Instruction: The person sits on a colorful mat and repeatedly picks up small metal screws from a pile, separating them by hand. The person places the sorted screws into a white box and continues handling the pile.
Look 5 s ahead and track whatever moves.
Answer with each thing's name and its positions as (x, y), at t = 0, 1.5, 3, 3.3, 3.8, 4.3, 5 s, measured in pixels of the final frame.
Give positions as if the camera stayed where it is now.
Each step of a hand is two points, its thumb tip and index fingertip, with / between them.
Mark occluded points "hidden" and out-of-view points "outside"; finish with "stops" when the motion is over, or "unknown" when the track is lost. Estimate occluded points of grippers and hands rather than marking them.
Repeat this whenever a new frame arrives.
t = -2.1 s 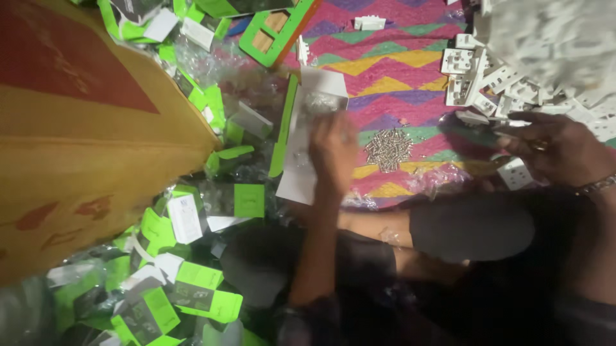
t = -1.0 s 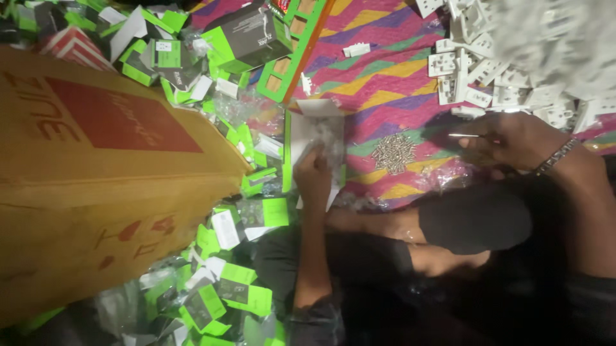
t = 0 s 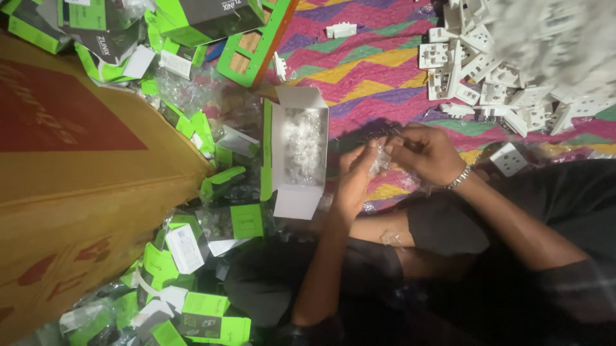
thin metal blade tool: (397, 134) (382, 151) (360, 149) (366, 143) (374, 147) (386, 134) (386, 127)
small clear screw packets: (380, 159) (374, 155) (357, 154) (361, 148) (368, 154) (378, 145) (383, 145)
left hand: (374, 145)/(387, 138) (369, 150)/(372, 141) (356, 137)/(357, 143) (353, 135)/(360, 139) (362, 148)/(366, 150) (375, 145)/(375, 137) (383, 145)/(383, 142)
right hand: (390, 153)/(390, 153) (385, 158)/(385, 157) (371, 160)/(373, 150) (369, 149)/(373, 146) (380, 163)/(372, 142) (386, 152)/(388, 136) (385, 143)/(388, 140)

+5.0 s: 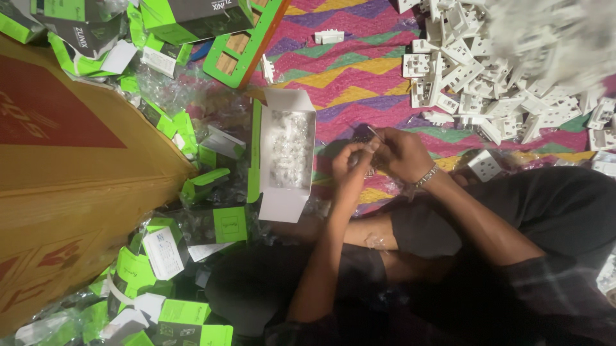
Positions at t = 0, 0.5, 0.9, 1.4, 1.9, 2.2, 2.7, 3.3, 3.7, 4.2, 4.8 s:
thin metal blade tool: (373, 132) (384, 126) (382, 127) (500, 56) (372, 148) (373, 148) (374, 148) (377, 134) (384, 131) (376, 146) (415, 100)
small clear screw packets: (371, 149) (373, 151) (372, 148) (362, 154) (364, 155) (366, 157) (366, 157) (370, 145) (373, 143) (366, 148) (399, 180)
left hand: (371, 149)/(371, 146) (373, 152)/(375, 152) (376, 154)/(378, 153) (366, 152)/(368, 147) (372, 159)/(358, 129) (372, 162)/(357, 130) (363, 159)/(355, 130) (369, 151)/(370, 147) (373, 154)/(374, 149) (358, 146)/(361, 142) (393, 179)/(394, 165)
right hand: (373, 147)/(375, 144) (383, 144)/(378, 139) (381, 144)/(377, 139) (473, 81)/(482, 65) (371, 161)/(368, 149) (375, 160)/(372, 151) (375, 162)/(373, 145) (375, 153)/(373, 147) (376, 144)/(377, 149) (379, 150)/(373, 150) (407, 111)/(407, 106)

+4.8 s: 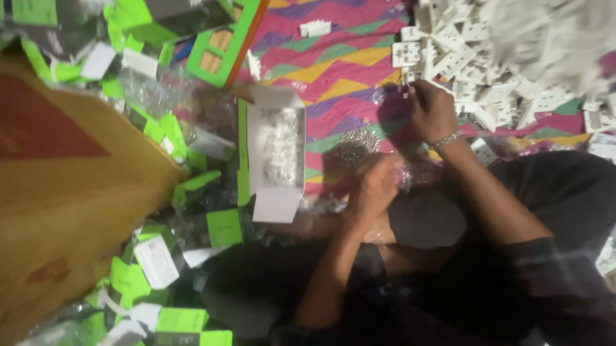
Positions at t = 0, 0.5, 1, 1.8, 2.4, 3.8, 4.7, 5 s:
thin metal blade tool: (409, 88) hidden hidden hidden (367, 130) (376, 124) stops
small clear screw packets: (397, 171) (347, 145) (353, 135) (349, 140) (347, 143) (364, 144) (361, 135) (362, 137)
left hand: (390, 171)/(391, 157) (340, 145)/(340, 140) (347, 141)/(359, 144) (349, 158)/(339, 138) (348, 145)/(343, 129) (353, 136)/(363, 136) stops
right hand: (401, 100)/(401, 95) (350, 147)/(343, 138) (352, 133)/(352, 144) (369, 112)/(367, 115) (359, 146)/(357, 138) (367, 143)/(367, 142) stops

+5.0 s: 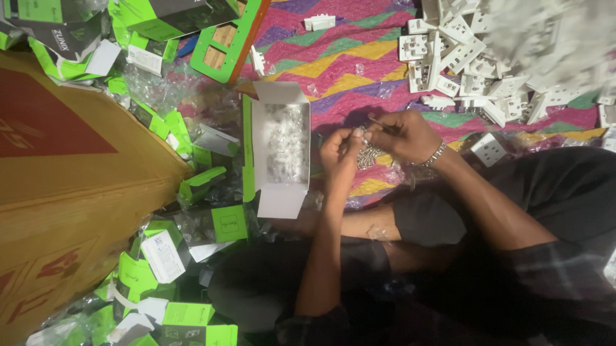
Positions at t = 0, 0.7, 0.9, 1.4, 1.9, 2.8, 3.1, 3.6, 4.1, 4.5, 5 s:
thin metal blade tool: (378, 123) (378, 120) (382, 108) (372, 137) (424, 67) (443, 77) (409, 93) (393, 106) (423, 79) (396, 134) (383, 151)
small clear screw packets: (362, 134) (368, 134) (360, 134) (363, 140) (402, 167) (416, 174) (365, 157) (356, 146) (359, 137) (351, 135) (342, 134)
left hand: (358, 132)/(363, 134) (367, 136)/(367, 128) (358, 133)/(360, 133) (360, 138)/(364, 134) (394, 155)/(395, 149) (410, 171)/(411, 167) (367, 150)/(360, 158) (357, 141)/(359, 141) (359, 137)/(366, 134) (348, 133)/(350, 119) (340, 129)/(342, 119)
right hand: (368, 139)/(369, 139) (371, 133)/(375, 137) (379, 121)/(377, 114) (366, 143)/(357, 123) (414, 75)/(408, 78) (419, 86)/(416, 90) (395, 89)/(393, 109) (371, 122)/(366, 114) (403, 84)/(400, 91) (377, 158)/(373, 154) (385, 173)/(382, 169)

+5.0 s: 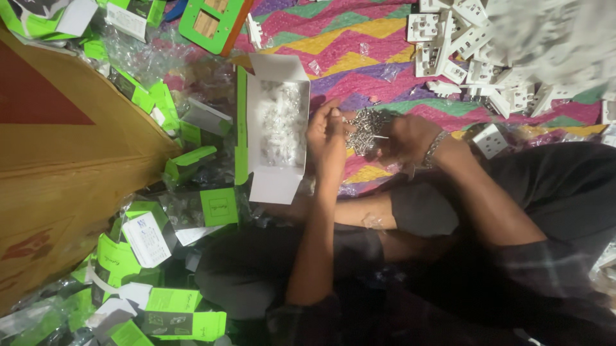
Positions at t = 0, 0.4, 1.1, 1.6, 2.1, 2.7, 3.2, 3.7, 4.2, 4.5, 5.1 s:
thin metal blade tool: (381, 137) (400, 140) (392, 133) (387, 129) (416, 112) (395, 121) (377, 128) (379, 126) (364, 134) (366, 138) (370, 119)
small clear screw packets: (341, 117) (349, 113) (350, 114) (347, 113) (349, 118) (338, 137) (362, 138) (367, 137) (354, 134) (357, 136) (360, 133)
left hand: (339, 112)/(341, 101) (347, 112)/(346, 107) (349, 113)/(349, 107) (350, 113)/(347, 105) (352, 118)/(348, 111) (346, 135)/(340, 124) (366, 143)/(355, 122) (365, 139)/(367, 137) (349, 130)/(351, 126) (354, 131)/(356, 126) (362, 136)/(348, 119)
right hand: (382, 160)/(378, 155) (411, 169)/(409, 146) (398, 147)/(394, 117) (383, 135)/(401, 137) (408, 131)/(412, 116) (405, 119)/(406, 103) (366, 144)/(366, 141) (372, 134)/(372, 142) (371, 144)/(363, 129) (366, 145)/(363, 133) (371, 133)/(365, 128)

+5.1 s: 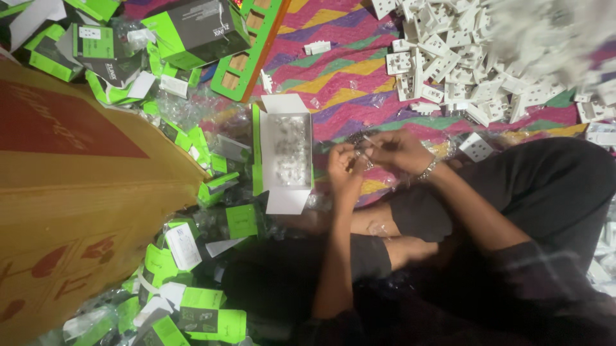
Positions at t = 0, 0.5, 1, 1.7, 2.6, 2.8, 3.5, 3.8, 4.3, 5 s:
thin metal blade tool: (370, 140) (369, 138) (392, 122) (371, 137) (398, 139) (394, 139) (389, 140) (391, 132) (392, 134) (371, 152)
small clear screw packets: hidden hidden hidden hidden hidden (295, 142) (371, 159) (375, 153) (374, 152) (365, 152)
left hand: (366, 157)/(352, 144) (366, 152)/(370, 151) (373, 164)/(373, 159) (362, 150)/(366, 155) (295, 145)/(296, 143) (301, 135)/(298, 136) (365, 159)/(365, 152) (372, 157)/(372, 152) (374, 157)/(374, 154) (359, 147)/(362, 146)
right hand: (372, 152)/(367, 149) (369, 149)/(371, 156) (387, 119)/(388, 124) (367, 155)/(361, 147) (397, 161)/(387, 135) (393, 156)/(387, 142) (376, 151)/(376, 153) (379, 148)/(380, 148) (380, 149)/(378, 149) (376, 158)/(369, 148)

